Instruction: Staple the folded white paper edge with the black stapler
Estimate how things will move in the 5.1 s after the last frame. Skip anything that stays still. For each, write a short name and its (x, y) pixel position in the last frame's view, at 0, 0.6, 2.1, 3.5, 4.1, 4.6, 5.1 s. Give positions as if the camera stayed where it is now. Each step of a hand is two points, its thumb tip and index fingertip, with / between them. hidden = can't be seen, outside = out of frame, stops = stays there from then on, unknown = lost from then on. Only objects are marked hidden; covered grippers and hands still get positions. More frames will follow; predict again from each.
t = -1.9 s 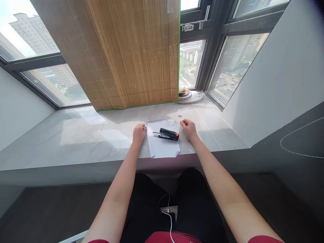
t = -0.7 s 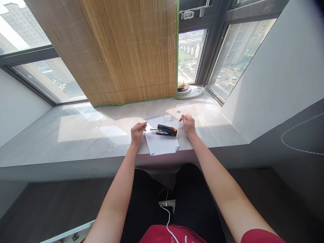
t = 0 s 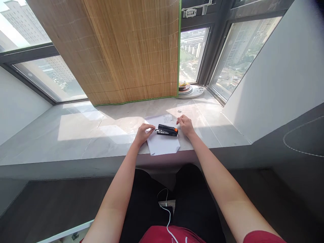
black stapler with orange button: (167, 130) (167, 130) (168, 130) (179, 120) (176, 120) stops
left hand: (155, 129)/(156, 129) (155, 130)/(156, 129) (162, 133)/(160, 127) (154, 116)/(156, 117) (167, 130)/(173, 128) stops
right hand: (177, 117)/(177, 125) (178, 117)/(177, 125) (168, 134)/(167, 131) (180, 122)/(177, 118) (177, 119)/(172, 116) (177, 119)/(170, 116) (176, 121)/(169, 117)

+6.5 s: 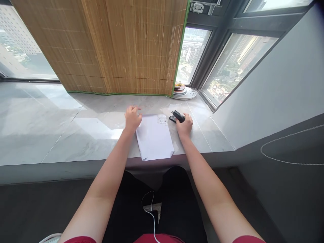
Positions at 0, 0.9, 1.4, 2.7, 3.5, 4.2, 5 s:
black stapler with orange button: (178, 117) (148, 126) (171, 128) (167, 130) (167, 130) (120, 131) (156, 124)
folded white paper: (154, 136) (151, 137) (171, 139) (169, 138) (169, 138) (125, 142) (158, 134)
left hand: (139, 113)/(141, 110) (119, 127)/(113, 122) (119, 127)/(113, 122) (103, 130)/(98, 125) (96, 130)/(97, 126) stops
right hand: (178, 119)/(182, 114) (148, 130)/(150, 127) (171, 131)/(173, 128) (165, 118)/(162, 113) (140, 113)/(137, 113) (118, 132)/(121, 134) (157, 127)/(159, 127)

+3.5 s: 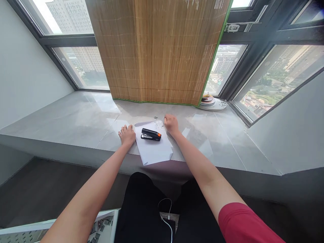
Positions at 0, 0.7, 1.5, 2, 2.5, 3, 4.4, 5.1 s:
black stapler with orange button: (151, 135) (150, 133) (182, 131) (181, 130) (181, 133) stops
folded white paper: (153, 144) (153, 142) (183, 140) stops
left hand: (131, 129)/(131, 126) (130, 130)/(131, 126) (131, 130)/(130, 126) (159, 133)/(160, 127) (172, 139)/(171, 132) (172, 139)/(170, 130) (167, 135)/(170, 133) (166, 135)/(170, 133)
right hand: (167, 119)/(164, 119) (150, 133)/(150, 135) (184, 133)/(184, 134) (183, 137)/(184, 131) (185, 136)/(186, 132) (197, 132)/(202, 139) (183, 137)/(184, 132) (183, 138)/(183, 130)

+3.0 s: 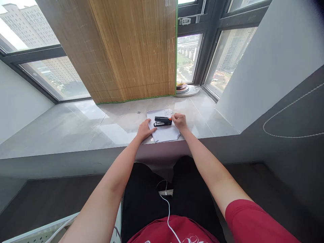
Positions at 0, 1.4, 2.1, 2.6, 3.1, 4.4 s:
left hand: (156, 128)/(153, 121) (151, 125)/(153, 123) (150, 125)/(153, 124) (142, 118)/(145, 115) (140, 119)/(147, 113) (138, 127)/(135, 124)
right hand: (173, 116)/(178, 122) (164, 124)/(164, 120) (164, 125)/(163, 118) (164, 120)/(164, 117) (159, 129)/(153, 128) (170, 115)/(168, 113)

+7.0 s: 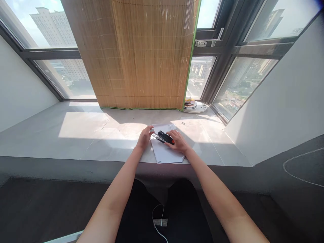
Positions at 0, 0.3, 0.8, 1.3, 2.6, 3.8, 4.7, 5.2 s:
black stapler with orange button: (165, 138) (166, 137) (165, 137) (166, 137) (167, 141) (192, 133) (191, 133) (188, 133)
left hand: (152, 131)/(154, 128) (155, 134)/(156, 133) (156, 135)/(157, 135) (156, 135)/(157, 135) (162, 142)/(158, 138) (157, 133)/(159, 133) (167, 123)/(168, 125) (174, 140)/(178, 136)
right hand: (165, 142)/(165, 135) (167, 141)/(166, 135) (168, 141)/(166, 135) (168, 141)/(166, 135) (169, 140)/(167, 137) (193, 132)/(192, 128) (190, 134)/(187, 129) (187, 133)/(183, 127)

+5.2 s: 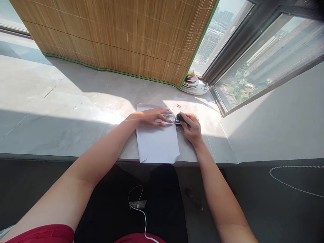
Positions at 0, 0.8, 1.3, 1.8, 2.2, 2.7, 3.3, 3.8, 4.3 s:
black stapler with orange button: (182, 119) (180, 119) (179, 120) (178, 120) (185, 118) (187, 116) (159, 119) (159, 122) (157, 119)
left hand: (164, 128)/(169, 123) (169, 131)/(175, 127) (169, 131)/(177, 129) (169, 131)/(177, 130) (168, 130)/(176, 127) (166, 129)/(174, 122) (116, 103)/(116, 100) (110, 105)/(106, 100) (109, 106)/(105, 101)
right hand: (182, 121)/(179, 112) (182, 121)/(176, 113) (181, 121)/(174, 114) (180, 123)/(171, 116) (189, 121)/(186, 110) (189, 120)/(191, 112) (162, 123)/(162, 117) (185, 120)/(185, 128) (157, 128)/(156, 117)

